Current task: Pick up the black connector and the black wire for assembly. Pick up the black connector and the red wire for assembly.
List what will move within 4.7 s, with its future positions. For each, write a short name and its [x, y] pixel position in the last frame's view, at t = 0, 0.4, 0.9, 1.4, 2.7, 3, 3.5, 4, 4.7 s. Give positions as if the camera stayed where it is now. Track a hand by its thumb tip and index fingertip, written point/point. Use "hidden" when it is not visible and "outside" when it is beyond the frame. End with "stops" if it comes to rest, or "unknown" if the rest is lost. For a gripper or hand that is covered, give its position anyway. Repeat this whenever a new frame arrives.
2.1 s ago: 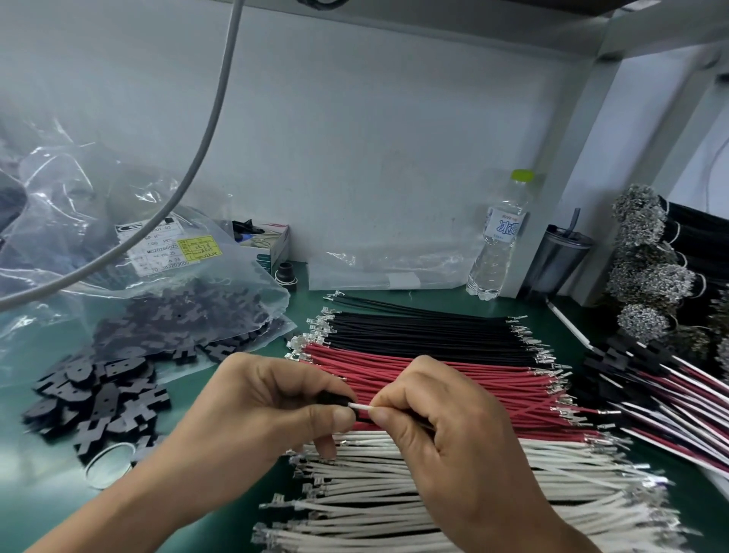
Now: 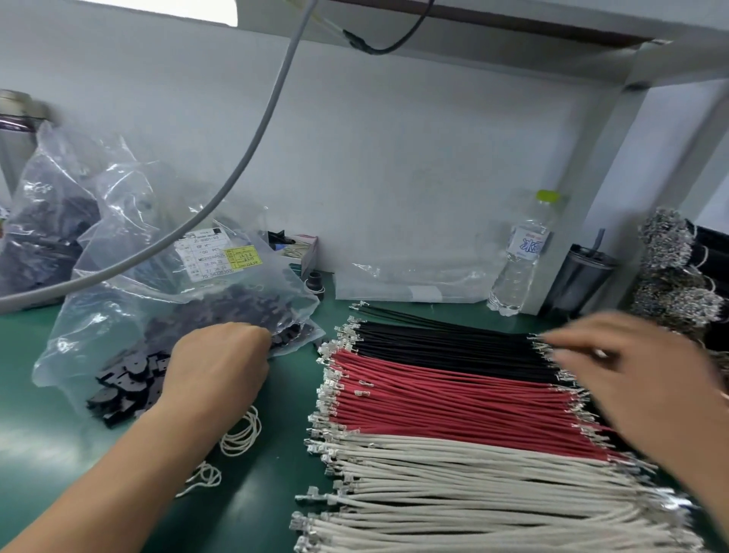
black connector: hidden [292, 337] [320, 340] [363, 376] [363, 392] [347, 357] [356, 356] [365, 372] [370, 390]
black wire: hidden hidden [412, 315] [411, 377] [432, 404] [388, 361] [545, 390] [453, 391] hidden
red wire: hidden hidden hidden hidden hidden hidden [400, 375] [406, 375] [588, 406]

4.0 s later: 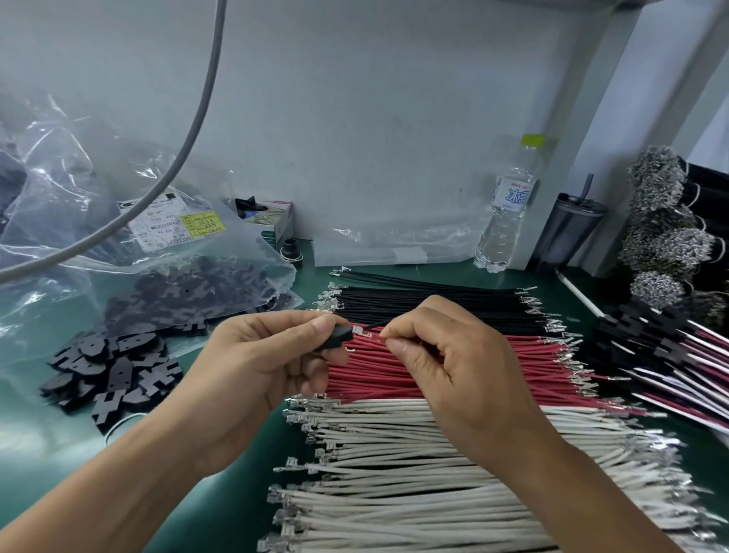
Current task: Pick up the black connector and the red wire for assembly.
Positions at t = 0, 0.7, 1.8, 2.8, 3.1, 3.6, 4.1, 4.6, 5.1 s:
black connector: [336, 336] [342, 355] [351, 349] [333, 340] [329, 337] [329, 342] [335, 344] [337, 345] [338, 354]
black wire: [431, 349] hidden [412, 355] [369, 351] [440, 361] [380, 358] [459, 375] [460, 387] [456, 378]
red wire: [380, 336] [572, 353] [534, 412] [369, 357] [440, 371] [375, 363] hidden hidden hidden
white wire: hidden hidden hidden hidden hidden [377, 397] [447, 378] [396, 364] [388, 365]
left hand: [325, 329]/[344, 330] [340, 348]/[347, 353] [350, 352]/[356, 332] [351, 355]/[354, 348] [344, 349]/[347, 342] [346, 357]/[348, 346] [351, 362]/[355, 343] [349, 364]/[356, 343] [365, 379]/[362, 352]
right hand: [391, 337]/[381, 341] [391, 367]/[388, 372] [375, 349]/[368, 356] [356, 430]/[374, 408] [341, 525]/[326, 504] [389, 395]/[375, 401] [405, 369]/[403, 381] [405, 366]/[401, 374] [397, 368]/[397, 379]

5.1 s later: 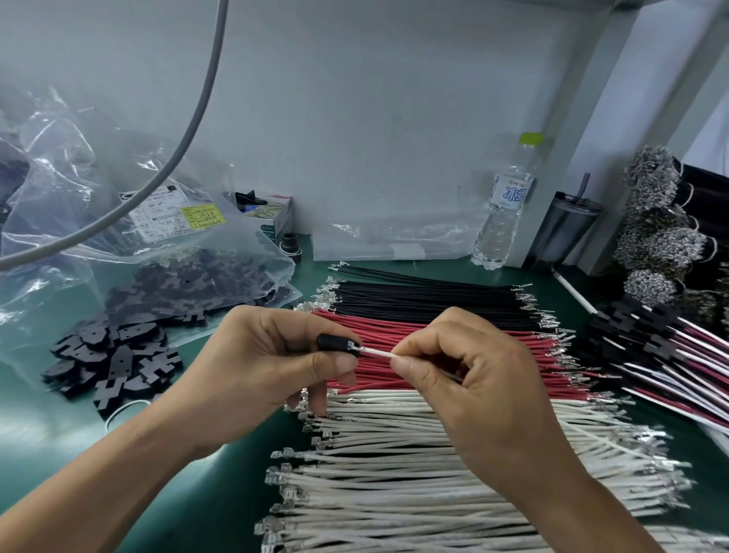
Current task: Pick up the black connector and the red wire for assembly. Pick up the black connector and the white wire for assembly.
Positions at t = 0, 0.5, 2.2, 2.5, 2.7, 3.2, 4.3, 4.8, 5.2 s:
black connector: hidden hidden hidden hidden hidden [288, 321] [322, 333] [331, 347] [329, 347]
black wire: hidden hidden hidden hidden hidden [367, 270] [423, 323] [416, 346] [410, 347]
left hand: [361, 366]/[359, 342] [352, 369]/[359, 359] unknown

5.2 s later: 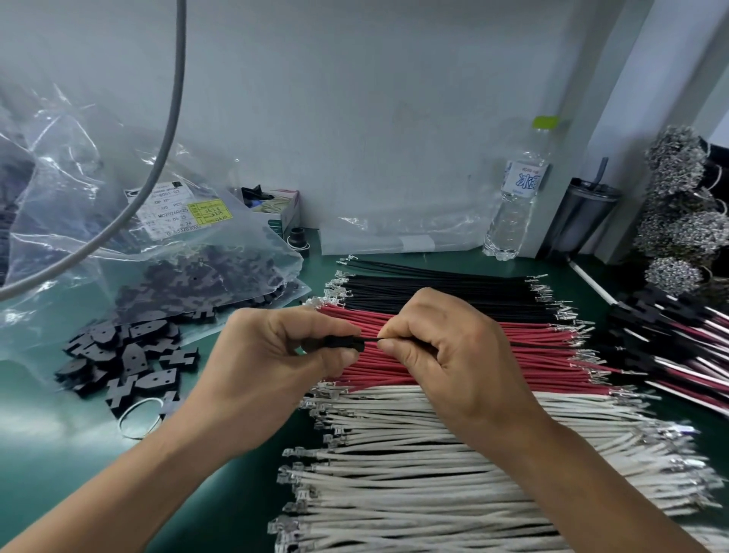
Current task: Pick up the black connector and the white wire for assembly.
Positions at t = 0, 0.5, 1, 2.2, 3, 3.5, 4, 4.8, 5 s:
black connector: [338, 343] [324, 317] [320, 309] [324, 314] [334, 322] [336, 327] [333, 323] [326, 327] [326, 326]
black wire: [421, 342] [369, 320] hidden hidden hidden hidden [460, 350] [363, 337] [434, 354]
red wire: hidden [367, 355] [381, 337] [378, 319] [383, 331] [377, 338] [466, 362] [537, 383] [546, 386]
white wire: hidden hidden hidden hidden hidden hidden [341, 453] [362, 355] [377, 338]
left hand: [355, 358]/[361, 327] [332, 325]/[334, 307] [314, 305]/[319, 299] [317, 296]/[338, 312] [350, 337]/[352, 311] [347, 339]/[348, 328] [346, 332]/[345, 322] [338, 350]/[337, 326] [338, 350]/[338, 327]
right hand: [382, 336]/[385, 343] [361, 368]/[360, 353] [392, 338]/[377, 333] [401, 319]/[391, 312] [395, 326]/[390, 327] [387, 330]/[385, 339] [329, 459]/[325, 436] [375, 352]/[376, 360] [394, 338]/[386, 347]

